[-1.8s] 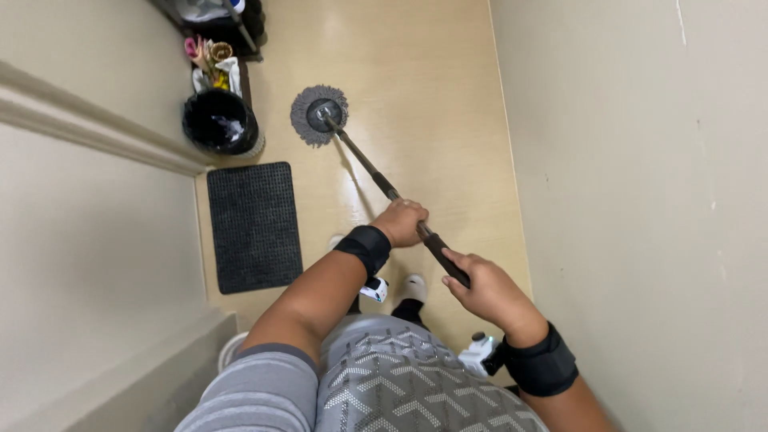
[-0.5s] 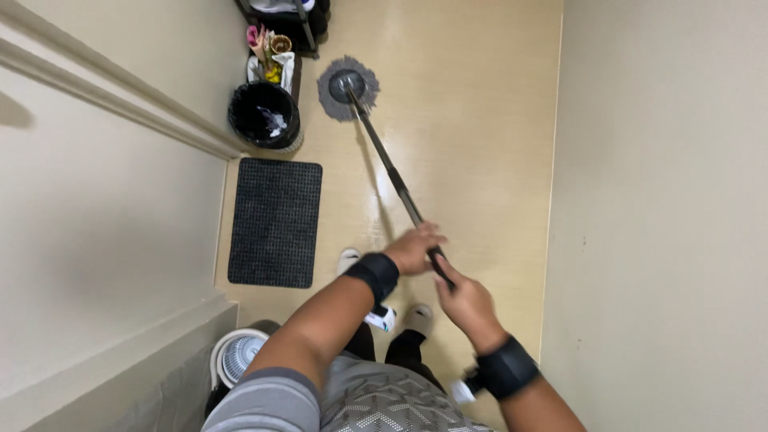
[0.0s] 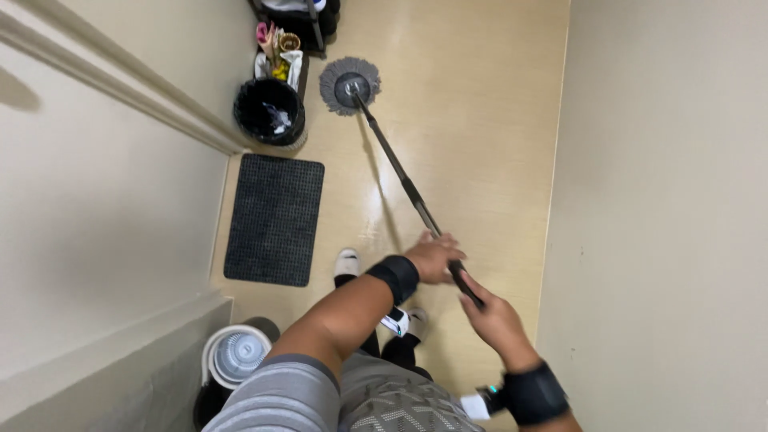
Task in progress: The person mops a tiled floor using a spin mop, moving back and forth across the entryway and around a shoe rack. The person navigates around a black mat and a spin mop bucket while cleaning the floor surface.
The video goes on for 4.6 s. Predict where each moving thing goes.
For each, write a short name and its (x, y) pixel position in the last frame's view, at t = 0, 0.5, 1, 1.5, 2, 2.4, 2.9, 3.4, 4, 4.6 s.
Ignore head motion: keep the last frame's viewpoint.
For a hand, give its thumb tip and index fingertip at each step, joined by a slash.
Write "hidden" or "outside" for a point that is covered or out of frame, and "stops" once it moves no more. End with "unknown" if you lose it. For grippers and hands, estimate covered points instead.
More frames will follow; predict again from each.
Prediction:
spin mop with grey round head: (404, 181) (451, 251) (407, 193) (410, 185) (483, 264) (473, 255) (427, 180) (406, 138) (448, 217) (460, 253)
left hand: (454, 285)/(462, 258) (520, 365)/(533, 329) (464, 291)/(463, 243) (458, 282)/(459, 234) (545, 354)/(554, 325) (525, 347)/(534, 317) (462, 293)/(466, 243) (423, 253)/(421, 208) (488, 285)/(493, 248) (502, 304)/(488, 305)
right hand: (461, 299)/(463, 274) (543, 380)/(543, 351) (465, 292)/(465, 268) (473, 275)/(475, 254) (573, 375)/(573, 348) (545, 366)/(541, 350) (472, 275)/(470, 261) (441, 222)/(440, 207) (510, 313)/(499, 293) (511, 368)/(493, 350)

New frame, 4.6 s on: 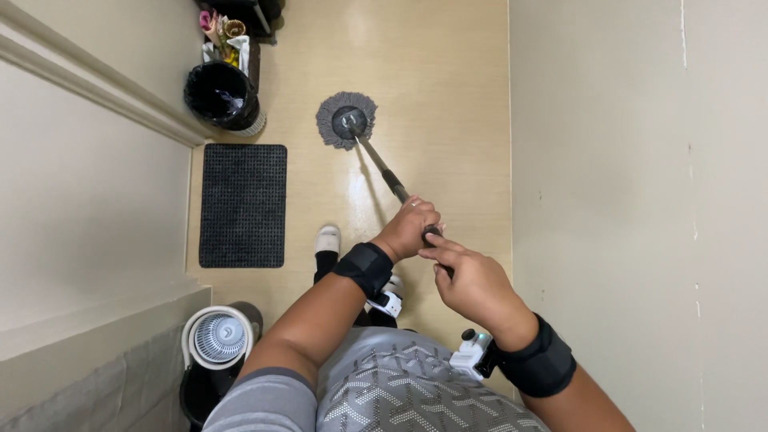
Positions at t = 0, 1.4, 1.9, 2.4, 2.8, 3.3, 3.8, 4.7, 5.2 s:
spin mop with grey round head: (389, 178) (327, 185) (319, 191) (321, 137) (333, 129) (346, 171) (359, 175) (437, 250) (429, 191)
left hand: (443, 228)/(431, 232) (345, 244)/(344, 219) (324, 273)/(332, 255) (339, 211)/(345, 194) (340, 212)/(353, 187) (362, 242)/(379, 222) (372, 238)/(386, 226) (466, 335)/(477, 319) (452, 267)/(464, 256)
right hand: (439, 270)/(422, 257) (297, 299)/(306, 288) (268, 316)/(288, 309) (282, 231)/(294, 233) (318, 221)/(321, 214) (350, 278)/(343, 274) (358, 275)/(352, 269) (481, 365)/(483, 337) (466, 292)/(468, 271)

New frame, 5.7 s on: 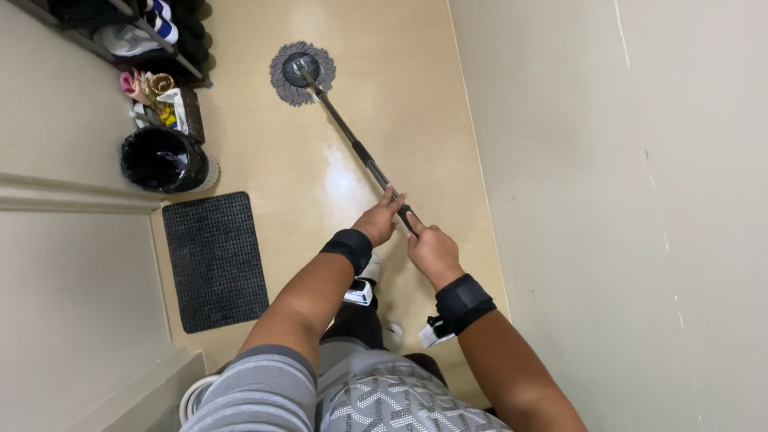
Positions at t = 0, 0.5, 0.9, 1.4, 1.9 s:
spin mop with grey round head: (358, 146) (406, 188) (511, 292) (494, 261) (399, 154)
left hand: (395, 225)/(406, 196) (443, 256)/(461, 231) (570, 365)/(590, 345) (539, 340)/(559, 315) (426, 263)/(435, 217)
right hand: (410, 237)/(410, 215) (480, 281)/(476, 257) (628, 416)/(622, 380) (595, 370)/(596, 344) (448, 238)/(450, 219)

